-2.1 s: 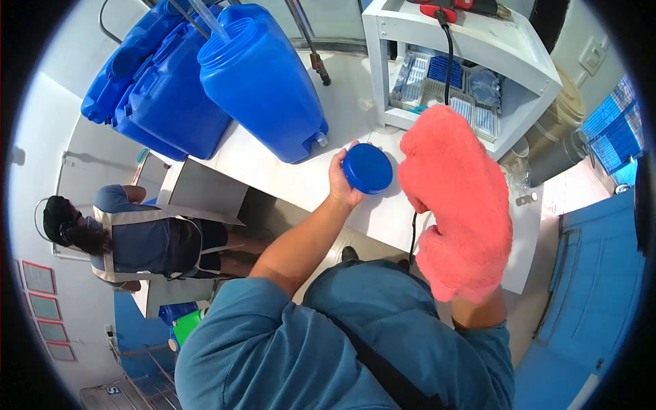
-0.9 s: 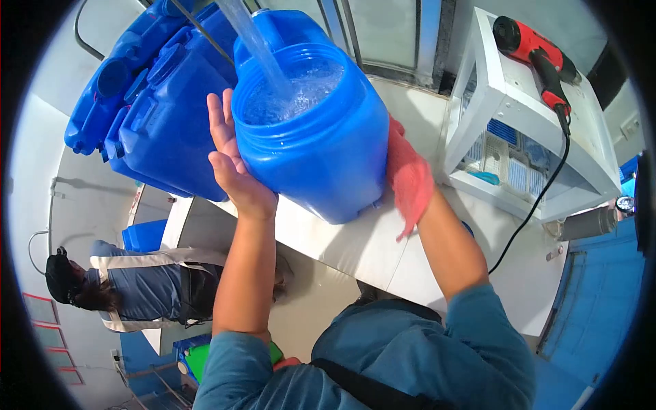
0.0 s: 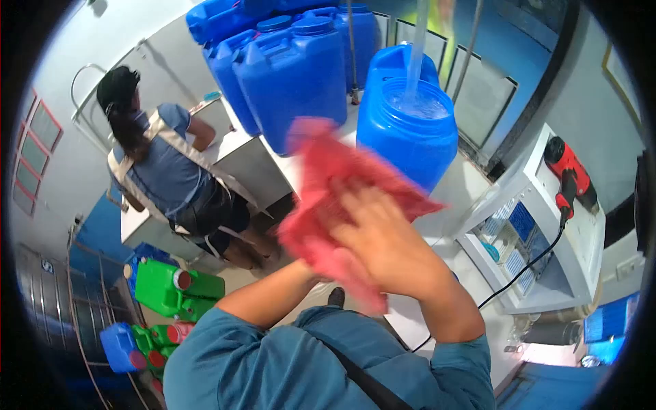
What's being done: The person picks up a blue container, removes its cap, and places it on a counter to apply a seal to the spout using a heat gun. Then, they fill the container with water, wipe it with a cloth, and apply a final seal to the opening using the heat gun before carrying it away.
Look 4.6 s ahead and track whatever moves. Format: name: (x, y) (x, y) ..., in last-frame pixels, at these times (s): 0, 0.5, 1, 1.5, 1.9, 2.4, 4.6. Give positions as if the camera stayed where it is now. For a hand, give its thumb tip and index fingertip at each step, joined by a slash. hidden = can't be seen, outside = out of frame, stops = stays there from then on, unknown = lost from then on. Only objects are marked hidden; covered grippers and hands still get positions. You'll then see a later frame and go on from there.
large blue water container: (407, 128) (403, 142) (409, 142) (408, 143) (404, 140) (406, 139) (401, 154)
coral red cloth: (333, 200) (308, 171) (340, 142) (349, 162) (340, 133) (342, 185) (483, 135)
left hand: (364, 217)/(370, 211) (331, 129)/(342, 140) (354, 81)/(370, 92) (360, 118)/(377, 124) (350, 95)/(372, 104) (351, 140)/(353, 146) (337, 129)/(366, 116)
right hand: (355, 238)/(350, 202) (428, 140)/(428, 128) (443, 167)/(447, 161) (431, 210)/(431, 195) (450, 179)/(455, 169) (438, 172)/(443, 161) (466, 133)/(455, 116)

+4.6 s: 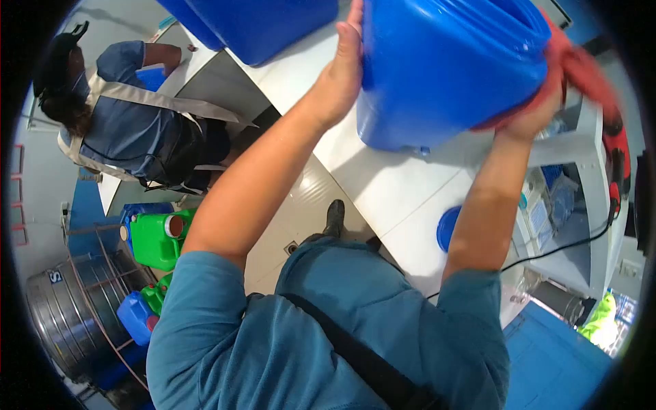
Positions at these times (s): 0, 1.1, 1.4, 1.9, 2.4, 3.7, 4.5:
large blue water container: (441, 67) (419, 46) (419, 46) (419, 46) (419, 46) (408, 51) (494, 152)
round blue lid: (449, 229) (455, 229) (456, 229) (591, 44) (538, 20) (528, 49) (528, 49)
coral red cloth: (559, 74) (617, 222) (619, 246) hidden hidden hidden hidden
printed plastic seal band: hidden hidden hidden hidden hidden (563, 275) (582, 306)

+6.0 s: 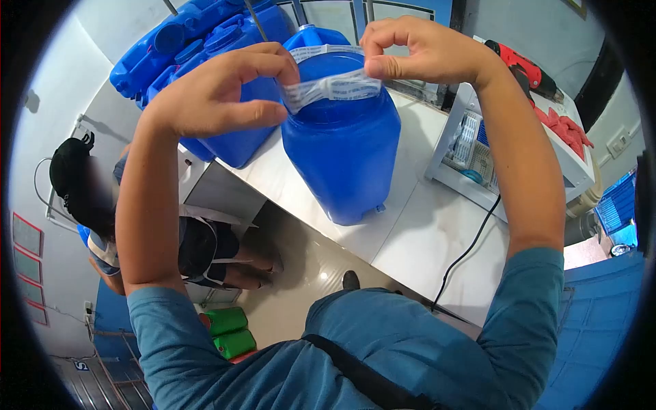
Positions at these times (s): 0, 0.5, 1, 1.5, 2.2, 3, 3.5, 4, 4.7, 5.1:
printed plastic seal band: (331, 87) (343, 93) (341, 104) (352, 108) (349, 109) (336, 107) (334, 102) stops
red and black heat gun: (521, 70) (521, 70) (520, 69) (584, 88) (505, 228) (491, 212) (490, 205) (491, 191) (484, 221) (489, 205)
left hand: (278, 115)/(282, 89) (307, 104)/(318, 42) (350, 92)/(371, 15) (349, 108)/(366, 35) (304, 113)/(382, 60) (332, 86)/(328, 34) (264, 31)/(294, 30) (235, 44)/(275, 43) (206, 66)/(244, 60) (214, 61)/(249, 48)
right hand: (365, 75)/(373, 72) (407, 46)/(401, 37) (503, 68)/(510, 83) (584, 115)/(567, 98) (508, 272)/(511, 232) (489, 269)/(478, 252) (497, 273)/(473, 232) (504, 257)/(478, 228) (478, 264)/(476, 260) (508, 288)/(484, 235)

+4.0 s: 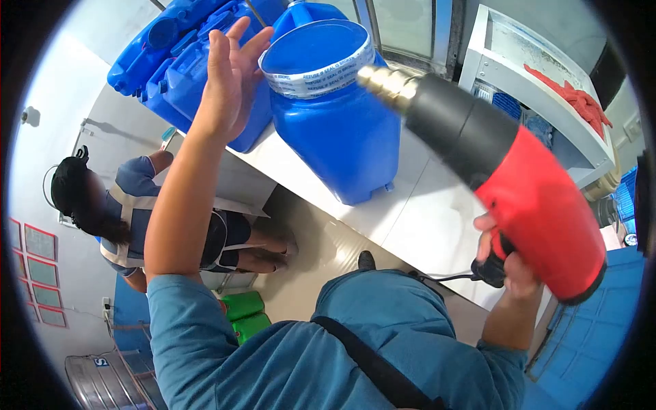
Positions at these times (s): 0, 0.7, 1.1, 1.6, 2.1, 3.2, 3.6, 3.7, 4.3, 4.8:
red and black heat gun: (504, 172) (497, 206) (502, 189) (495, 178) (596, 63) (531, 41) stops
left hand: (202, 33)/(256, 24) (179, 60)/(226, 46) (184, 53)/(229, 33) (202, 26)/(242, 9) (379, 21)/(328, 13) (370, 14)/(342, 2) (401, 57)/(403, 35) (394, 102)/(376, 15) (262, 92)/outside (303, 143)/outside
right hand: (517, 252)/(490, 215) (488, 257)/(487, 249) (518, 291)/(495, 224) (518, 260)/(486, 227) (595, 77)/(578, 76) (595, 95)/(597, 82) (457, 50)/(454, 35) (385, 15)/(380, 22) (391, 20)/(368, 33) (354, 27)/(344, 30)

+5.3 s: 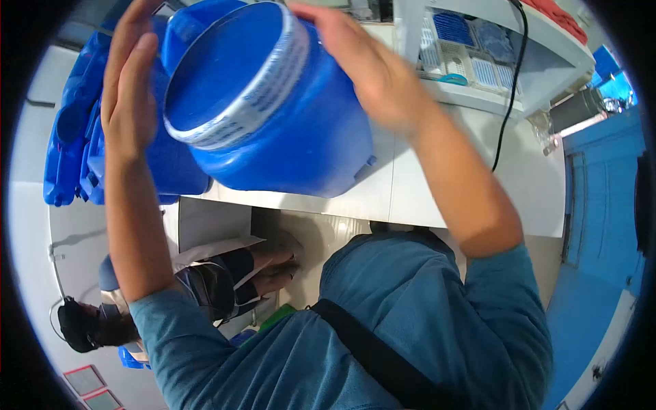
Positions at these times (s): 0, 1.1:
large blue water container: (282, 118) (449, 306)
round blue lid: (228, 70) (417, 330)
printed plastic seal band: (254, 105) (439, 328)
left hand: (146, 57)/outside (431, 365)/(430, 346)
right hand: (331, 40)/(306, 31) (481, 258)/(466, 244)

